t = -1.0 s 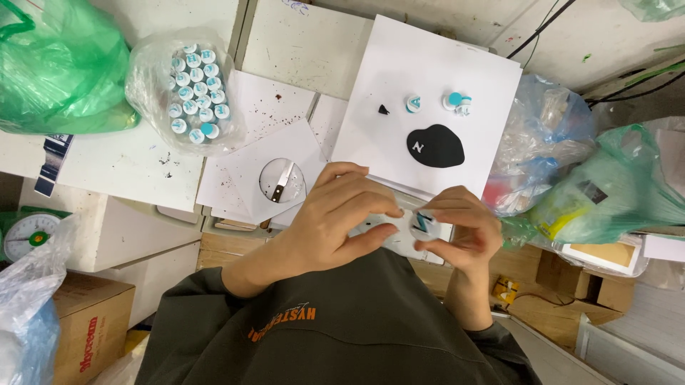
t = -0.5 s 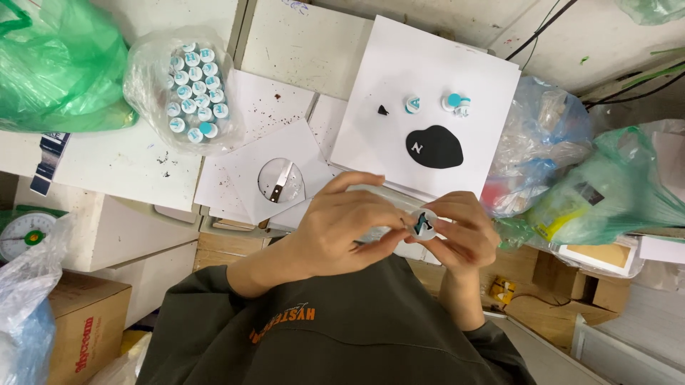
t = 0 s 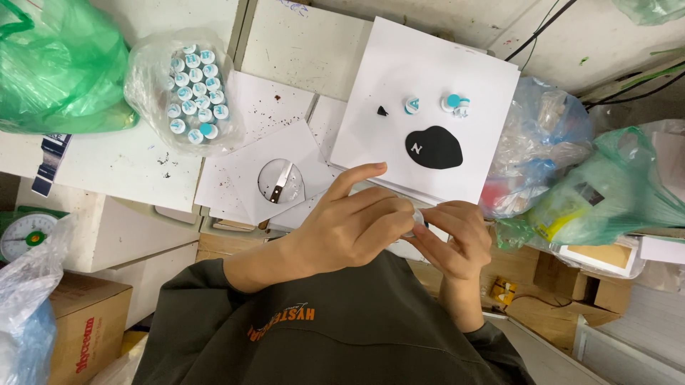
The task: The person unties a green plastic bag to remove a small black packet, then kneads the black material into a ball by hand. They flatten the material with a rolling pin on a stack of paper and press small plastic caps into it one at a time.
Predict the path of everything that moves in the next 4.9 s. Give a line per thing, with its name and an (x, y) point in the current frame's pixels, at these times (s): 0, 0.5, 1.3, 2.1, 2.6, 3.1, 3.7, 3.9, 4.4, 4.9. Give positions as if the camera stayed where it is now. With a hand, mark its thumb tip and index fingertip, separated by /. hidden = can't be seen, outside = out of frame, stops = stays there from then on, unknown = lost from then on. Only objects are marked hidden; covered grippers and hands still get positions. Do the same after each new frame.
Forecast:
white plastic letter cutter cap: (417, 221) (434, 225) (470, 243) (439, 222) (438, 222) (435, 222) (439, 218) (437, 211) (432, 218) (422, 222)
left hand: (413, 223)/(400, 220) (390, 238)/(392, 239) (422, 281)/(420, 245) (434, 235)/(434, 229) (431, 230)/(427, 228) (432, 231)/(425, 228) (392, 202)/(390, 201) (397, 211)/(382, 206) (406, 232)/(388, 223) (400, 218)/(410, 205)
right hand: (394, 227)/(421, 227) (412, 229)/(457, 222) (498, 226)/(459, 236) (461, 196)/(428, 224) (465, 202)/(426, 220) (465, 206)/(427, 219) (455, 187)/(431, 220) (473, 203)/(429, 212) (463, 213)/(424, 208) (452, 237)/(416, 212)

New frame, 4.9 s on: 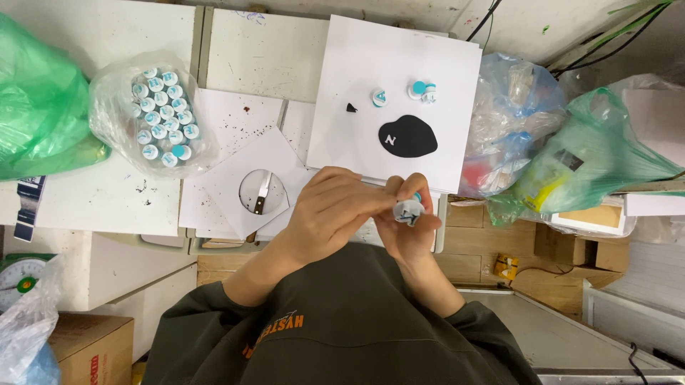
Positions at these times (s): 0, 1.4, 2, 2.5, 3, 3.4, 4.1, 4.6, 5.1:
white plastic letter cutter cap: (408, 212) (391, 233) (365, 205) (383, 218) (394, 216) (389, 212) (382, 198) (375, 181) (304, 163)
small turquoise plastic plunger: (417, 198) (409, 229) (417, 186) (419, 198) (434, 207) (418, 212) (432, 205) (443, 198) (352, 197)
left hand: (381, 212)/(388, 199) (402, 238)/(394, 216) (345, 197)/(372, 184) (382, 234)/(390, 208) (405, 247)/(394, 202) (412, 227)/(388, 191) (357, 209)/(394, 185) (351, 187)/(387, 165) (307, 174)/(313, 151)
right hand: (439, 225)/(402, 202) (410, 237)/(404, 217) (435, 176)/(410, 182) (403, 220)/(408, 206) (402, 213)/(416, 206) (416, 223)/(402, 208) (399, 205)/(406, 203) (448, 203)/(445, 191) (349, 203)/(350, 192)

